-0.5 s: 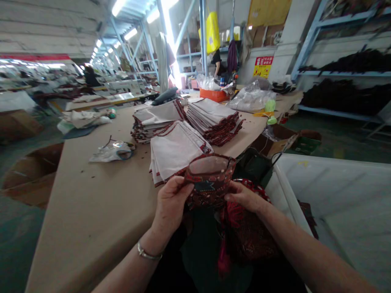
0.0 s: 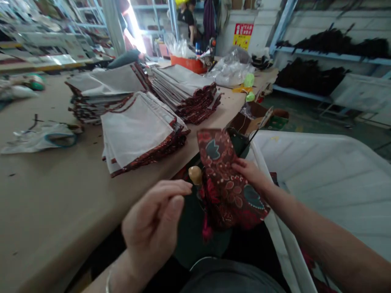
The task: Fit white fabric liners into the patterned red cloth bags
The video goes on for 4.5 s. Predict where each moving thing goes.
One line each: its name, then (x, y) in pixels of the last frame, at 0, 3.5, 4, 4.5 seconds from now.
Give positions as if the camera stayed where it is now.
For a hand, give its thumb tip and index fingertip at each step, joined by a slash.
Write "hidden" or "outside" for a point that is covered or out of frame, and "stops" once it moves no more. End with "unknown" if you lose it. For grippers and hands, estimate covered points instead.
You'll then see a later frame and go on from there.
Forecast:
left hand: (184, 196)/(192, 193) (203, 232)/(206, 229) (128, 170)/(130, 160) (124, 165)/(129, 163)

